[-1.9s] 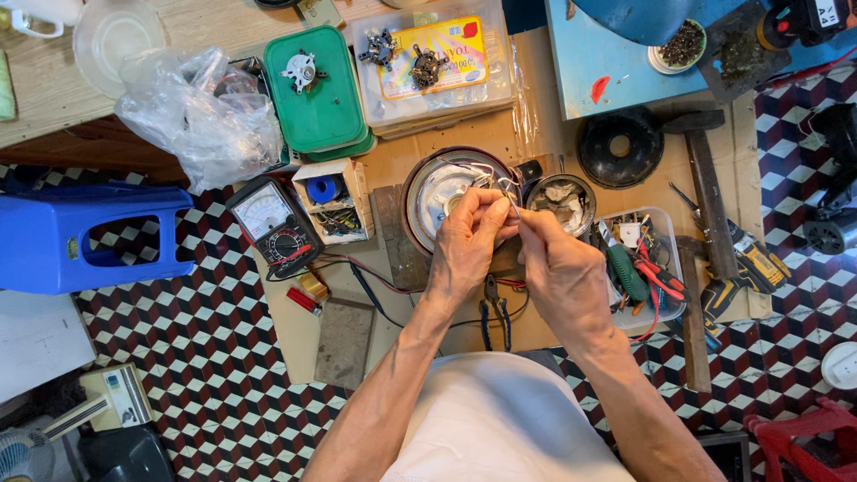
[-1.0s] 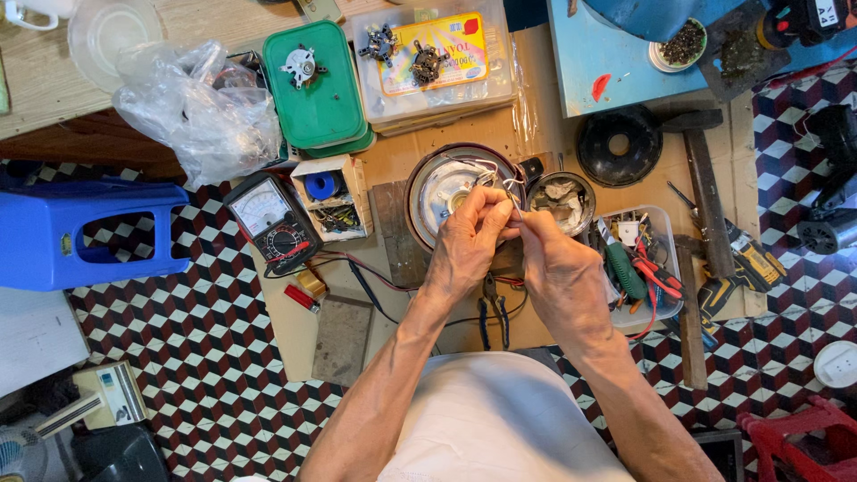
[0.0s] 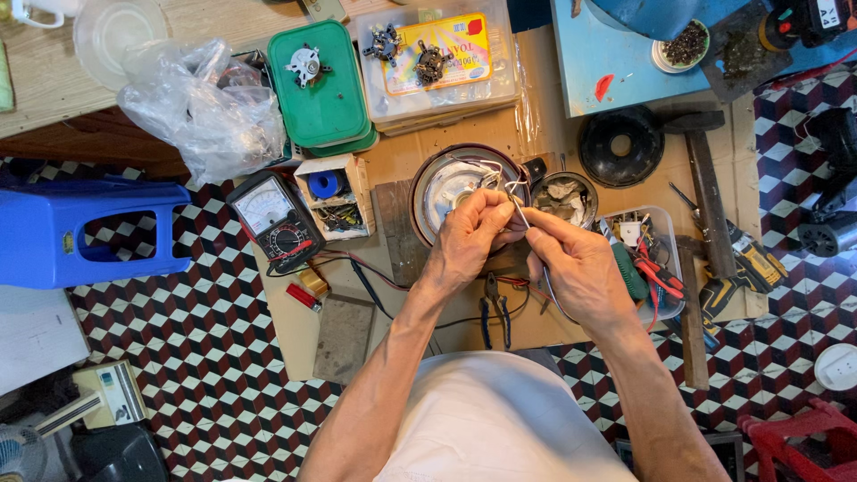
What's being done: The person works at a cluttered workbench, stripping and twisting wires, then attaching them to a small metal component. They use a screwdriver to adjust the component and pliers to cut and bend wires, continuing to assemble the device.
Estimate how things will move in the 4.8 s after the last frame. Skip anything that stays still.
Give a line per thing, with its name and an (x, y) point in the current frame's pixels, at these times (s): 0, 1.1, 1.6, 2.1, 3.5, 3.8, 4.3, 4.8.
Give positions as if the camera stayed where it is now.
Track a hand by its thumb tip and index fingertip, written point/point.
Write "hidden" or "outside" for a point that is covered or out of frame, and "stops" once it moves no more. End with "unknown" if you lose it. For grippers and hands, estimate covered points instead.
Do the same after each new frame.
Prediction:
short grey wire: (545, 274) (539, 270) (517, 209) (548, 272) (536, 259) (538, 262) (537, 269) (572, 266)
left hand: (503, 206)/(512, 211) (503, 203)/(508, 204) (505, 201)/(511, 203) (507, 205)/(511, 207) (511, 175)/(527, 189) (518, 182)/(534, 193) stops
right hand: (530, 233)/(518, 211) (526, 224)/(509, 235) (524, 223)/(520, 229) (529, 219)/(513, 232) (536, 195)/(520, 208) (534, 194)/(521, 210) (537, 201)/(533, 213) (548, 203)/(539, 217)

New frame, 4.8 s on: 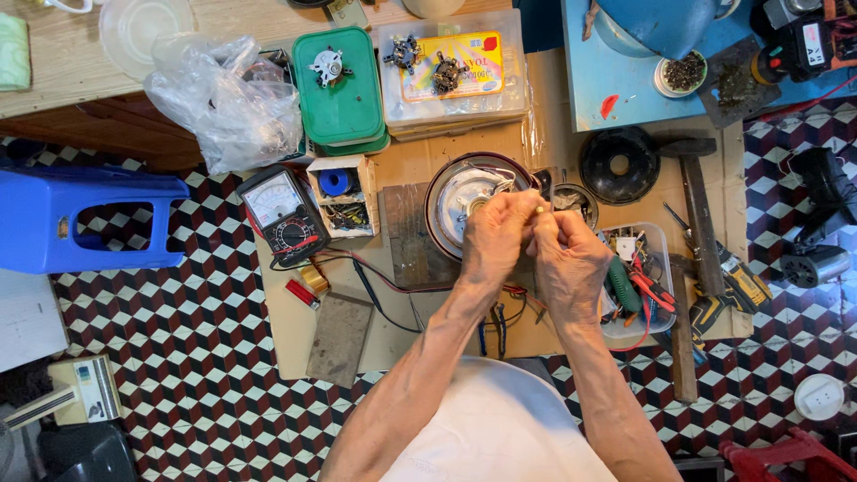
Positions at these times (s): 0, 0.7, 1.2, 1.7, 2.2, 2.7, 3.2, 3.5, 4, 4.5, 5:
short grey wire: (571, 276) (625, 272) (625, 334) (610, 339) (617, 304) (620, 320) hidden hidden hidden hidden hidden
left hand: (528, 195)/(538, 202) (520, 205)/(528, 219) (532, 256)/(533, 238) (580, 302)/(585, 288) (563, 297)/(562, 289) (518, 254)/(514, 249) (496, 236)/(485, 215) (508, 214)/(505, 189) (433, 110)/(440, 129) (423, 74)/(397, 27) (408, 76)/(405, 42)
right hand: (550, 216)/(541, 229) (641, 236)/(617, 249) (642, 287)/(612, 312) (606, 289)/(589, 311) (610, 282)/(599, 297) (625, 286)/(613, 281) (618, 270)/(616, 258) (536, 219)/(525, 196) (538, 183)/(533, 180) (515, 214)/(510, 213) (566, 225)/(561, 223)

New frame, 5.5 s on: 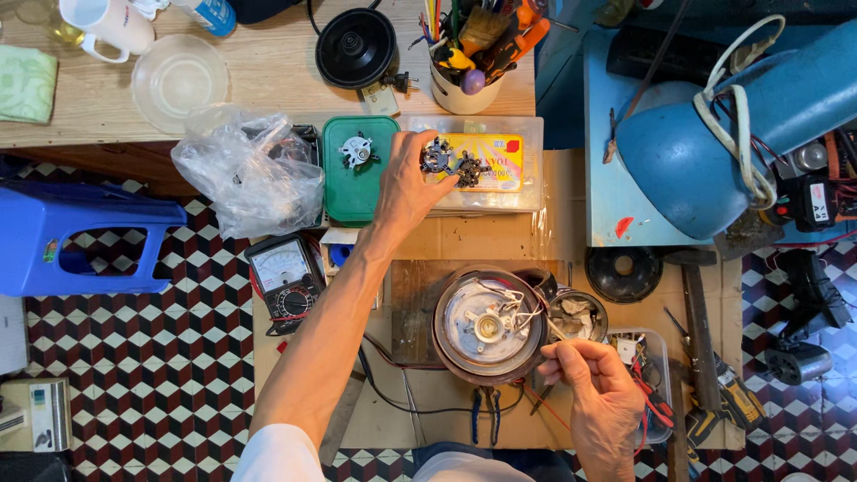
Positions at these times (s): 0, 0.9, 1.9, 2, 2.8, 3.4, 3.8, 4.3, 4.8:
dark brown kettle thermostat with brass contacts: (469, 170) (469, 170) (469, 170) (469, 170) (469, 170) (469, 170) (467, 167) (531, 184) (581, 229)
black and silver kettle thermostat: (437, 157) (442, 189) (459, 190) (459, 189) (446, 183) (438, 160) (432, 157) (423, 155) (423, 155)
left hand: (453, 178)/(433, 133) (465, 209)/(439, 165) (480, 213)/(458, 164) (478, 212)/(457, 164) (464, 209)/(436, 144) (449, 178)/(428, 136) (466, 191)/(461, 144) (549, 204)/(537, 161) (605, 246)/(586, 204)
right hand: (567, 349)/(562, 344) (556, 359)/(547, 355) (553, 356)/(542, 346) (550, 354)/(541, 343) (539, 351)/(532, 339) (550, 356)/(542, 345) (551, 360)/(543, 348) (630, 325)/(627, 305) (663, 234)/(652, 225)

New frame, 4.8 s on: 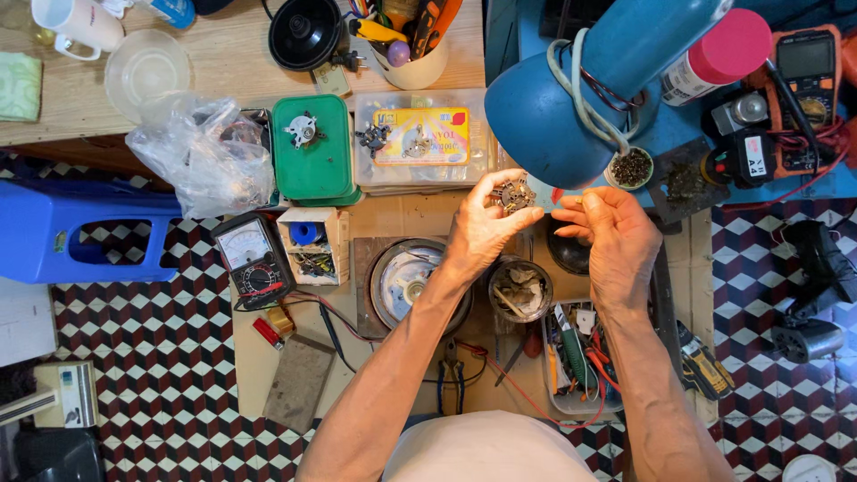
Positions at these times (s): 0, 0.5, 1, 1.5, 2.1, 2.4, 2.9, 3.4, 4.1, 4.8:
left hand: (537, 213)/(522, 173) (517, 198)/(517, 173) stops
right hand: (592, 198)/(585, 191) (577, 191)/(565, 186) (566, 197)/(558, 189) (565, 205)/(560, 195) (563, 199)/(565, 185) (565, 199)/(569, 183) (576, 203)/(571, 185) (588, 198)/(578, 190) (592, 195)/(585, 197) (579, 195)/(572, 200)

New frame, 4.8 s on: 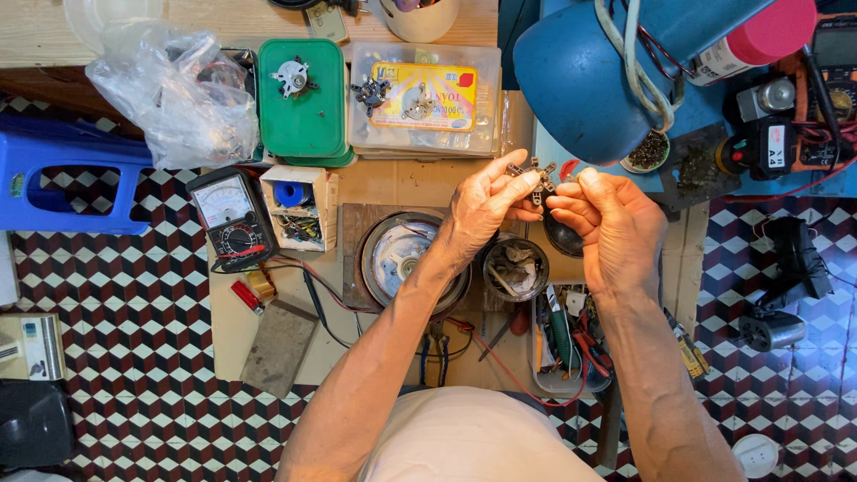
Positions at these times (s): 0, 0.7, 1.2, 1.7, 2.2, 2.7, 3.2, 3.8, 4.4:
left hand: (528, 178)/(524, 153) (530, 180)/(525, 148) (532, 185)/(530, 146) (533, 186)/(532, 151) (537, 191)/(536, 158) (535, 191)/(533, 166) (540, 202)/(539, 168) (541, 208)/(537, 174) (540, 208)/(536, 176)
right hand: (594, 175)/(586, 180) (579, 185)/(576, 176) (577, 189)/(572, 184) (568, 192)/(562, 190) (561, 191)/(555, 193) (563, 189)/(560, 189) (561, 197)/(557, 193) stops

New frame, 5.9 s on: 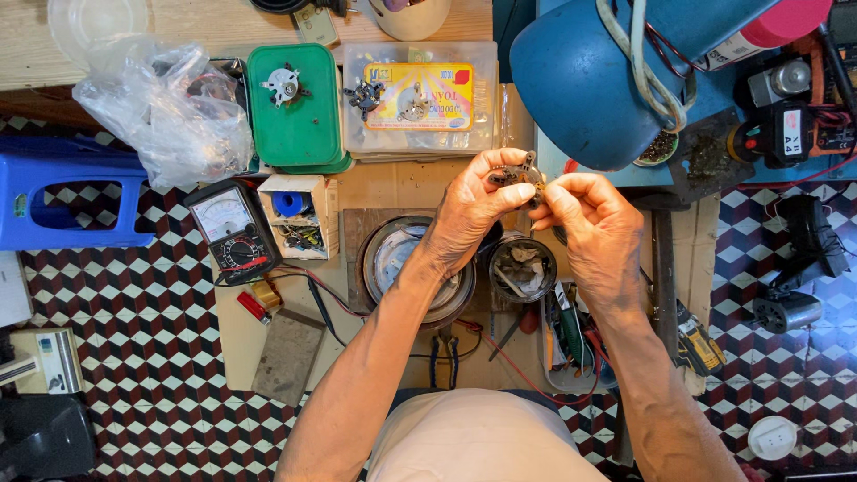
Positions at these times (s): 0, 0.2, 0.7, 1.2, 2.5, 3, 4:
left hand: (524, 188)/(524, 158) (523, 187)/(524, 158) (521, 181)/(532, 159) (526, 182)/(542, 159) stops
right hand: (554, 189)/(548, 188) (554, 188)/(549, 188) (559, 188)/(551, 192) (565, 189)/(556, 193) (573, 186)/(561, 192) (564, 188)/(553, 196) (563, 190)/(557, 190)

